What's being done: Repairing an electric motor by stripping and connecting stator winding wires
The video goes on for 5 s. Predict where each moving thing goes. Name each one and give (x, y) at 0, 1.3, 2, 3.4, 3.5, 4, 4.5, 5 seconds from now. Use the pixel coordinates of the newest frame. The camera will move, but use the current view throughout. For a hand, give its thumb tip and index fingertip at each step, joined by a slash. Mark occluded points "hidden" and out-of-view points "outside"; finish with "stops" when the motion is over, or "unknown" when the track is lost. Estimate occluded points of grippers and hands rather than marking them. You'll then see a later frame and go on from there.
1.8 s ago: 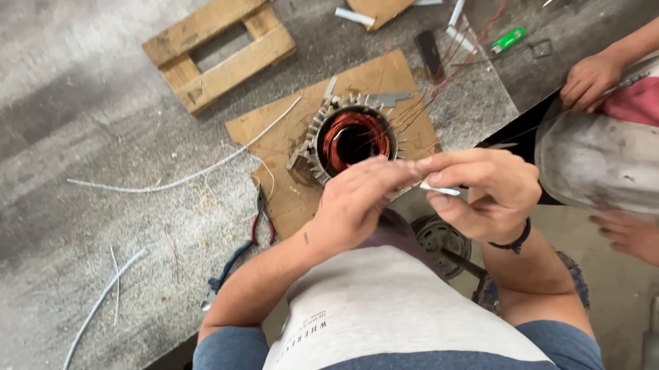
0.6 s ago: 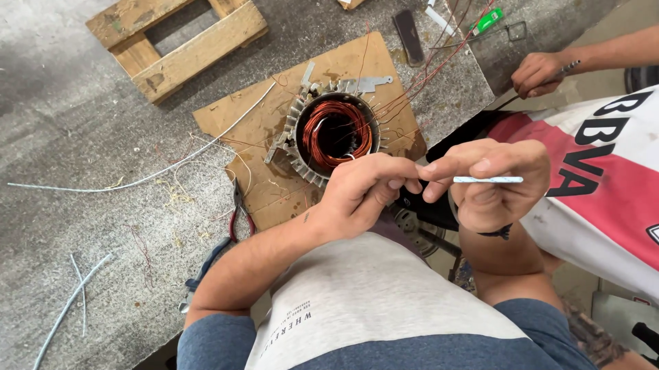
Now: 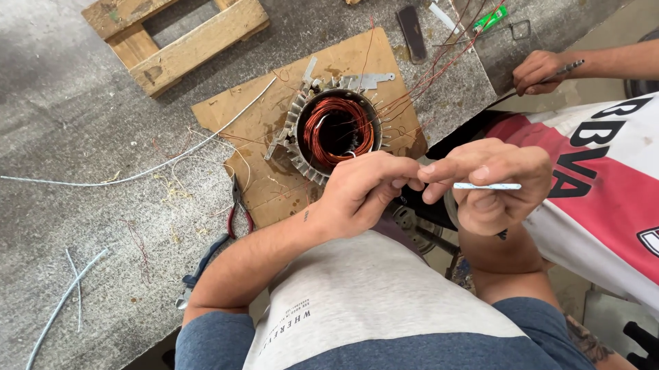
short white insulating sleeve: (487, 186) (474, 182) (412, 172) hidden hidden hidden hidden (352, 152)
left hand: (396, 179)/(417, 173) (398, 179)/(418, 170) (350, 180)/(367, 155) (351, 163)/(359, 141) (355, 165)/(363, 156) (346, 155)/(355, 156) (347, 162)/(358, 161) (326, 184)/(332, 180)
right hand: (483, 194)/(474, 178) (477, 199)/(480, 174) (409, 189)/(419, 173) (357, 156)/(361, 158) (353, 156)/(356, 154) (342, 157)/(345, 144) (345, 155)/(348, 154) (345, 158)/(339, 158)

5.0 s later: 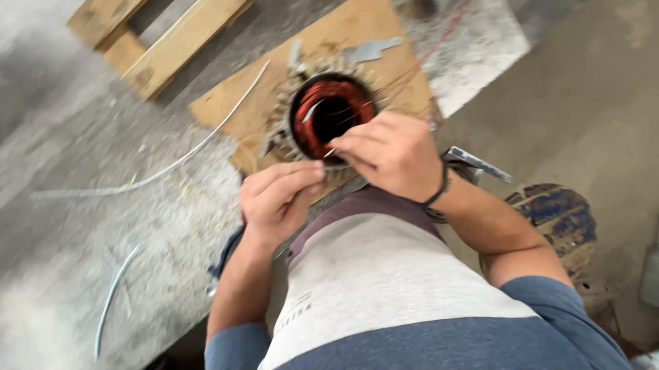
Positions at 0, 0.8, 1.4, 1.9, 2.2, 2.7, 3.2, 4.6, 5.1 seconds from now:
electric motor stator with copper windings: (333, 117) (333, 117) (314, 111) (294, 112) (294, 112) (287, 108) (287, 113) (298, 109) (298, 121)
short white insulating sleeve: (329, 153) (304, 123) (304, 123) (304, 123) (279, 107) (267, 111) (256, 122) (276, 132) (275, 141)
left hand: (319, 179)/(326, 174) (291, 85)/(291, 39) (245, 142)/(247, 96) (297, 207)/(295, 183) (311, 144)/(314, 131) (312, 139)/(314, 127) (311, 136)/(312, 131) (320, 129)/(314, 141) (322, 140)/(316, 147)
right hand: (339, 148)/(333, 147) (364, 182)/(383, 165) (356, 121)/(365, 83) (378, 83)/(376, 73) (329, 117)/(324, 121) (331, 124)/(328, 131) (316, 122)/(328, 124) (344, 128)/(344, 138) (342, 140)/(333, 134)

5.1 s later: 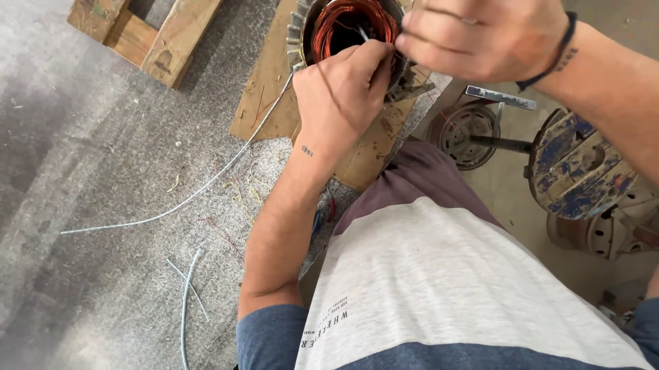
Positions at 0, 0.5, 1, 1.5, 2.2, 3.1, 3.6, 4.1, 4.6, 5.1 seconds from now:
electric motor stator with copper windings: (353, 39) (353, 29) (355, 33) (354, 29) (357, 28) (362, 27) (357, 20) (360, 26) stops
left hand: (386, 55)/(377, 67) (384, 47)/(377, 64) (386, 57)/(382, 60) (381, 48)/(377, 59) (380, 52)/(379, 61) (385, 45)/(389, 53) (382, 43)/(386, 42) (386, 45)/(391, 47) (381, 43)/(388, 47) (384, 46)/(388, 54)
right hand: (417, 41)/(403, 37) (404, 44)/(399, 50) (401, 34)/(404, 31) (403, 47)/(399, 54) (413, 34)/(401, 35) (428, 23)/(409, 25) (400, 32)/(398, 45) (417, 16)/(416, 20) (403, 45)/(408, 54) (420, 25)/(413, 27)

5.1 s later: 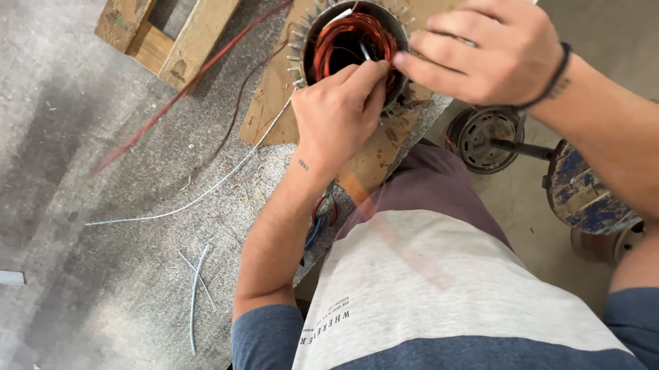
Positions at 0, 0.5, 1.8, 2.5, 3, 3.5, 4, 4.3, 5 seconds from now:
right hand: (405, 57)/(400, 57) (401, 56)/(402, 78) (457, 59)/(441, 60) (402, 64)/(401, 63) (409, 47)/(406, 51) (416, 54)/(418, 76) (404, 63)/(412, 55) (412, 64)/(410, 77) (408, 70)/(414, 55)

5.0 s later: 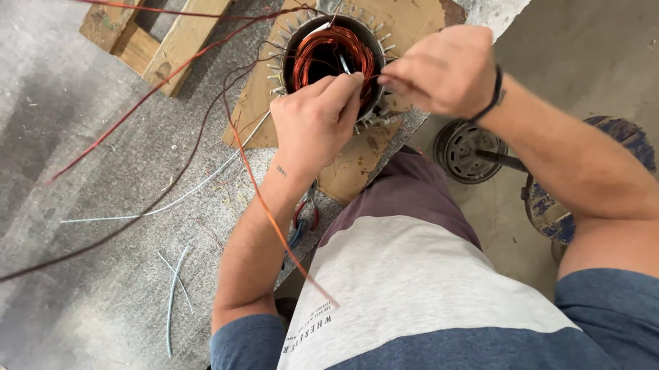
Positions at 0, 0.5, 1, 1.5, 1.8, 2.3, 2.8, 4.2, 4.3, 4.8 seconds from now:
electric motor stator with copper windings: (334, 66) (334, 67) (335, 67) (336, 66) (337, 67) (337, 65) (332, 72) (321, 80) stops
left hand: (354, 81)/(360, 82) (353, 83)/(358, 92) (353, 83)/(361, 87) (352, 84)/(359, 94) (356, 81)/(361, 88) (358, 79)/(362, 85) (351, 82)/(355, 95) (339, 104)/(347, 98) (338, 108)/(345, 102) (352, 99)/(354, 103)
right hand: (382, 83)/(388, 69) (421, 99)/(415, 89) (387, 86)/(391, 79) (423, 87)/(420, 77) (397, 71)/(391, 72) (427, 74)/(408, 88) (366, 86)/(371, 81) (350, 88)/(348, 92) (347, 87)/(349, 89) (361, 91)/(359, 84)

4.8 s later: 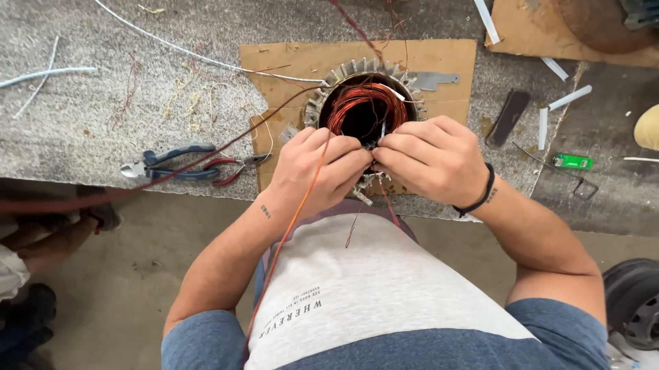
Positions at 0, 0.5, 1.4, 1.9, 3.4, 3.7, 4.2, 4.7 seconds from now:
blue-handled cutting pliers: (168, 165) (168, 165) (168, 165) (168, 165) (168, 165) (200, 175) (228, 210) (466, 254)
left hand: (365, 156)/(363, 159) (356, 144)/(346, 151) (358, 135)/(335, 146) (364, 135)/(343, 145) (326, 172)/(336, 160) (170, 153)/(174, 145) (290, 163)/(304, 162) (368, 168)/(376, 161)
right hand: (377, 161)/(380, 154) (399, 143)/(377, 144) (394, 136)/(397, 130) (393, 138)/(386, 140) (253, 349)/(257, 340) (184, 192)/(198, 164) (259, 238)/(250, 202) (412, 260)/(439, 233)

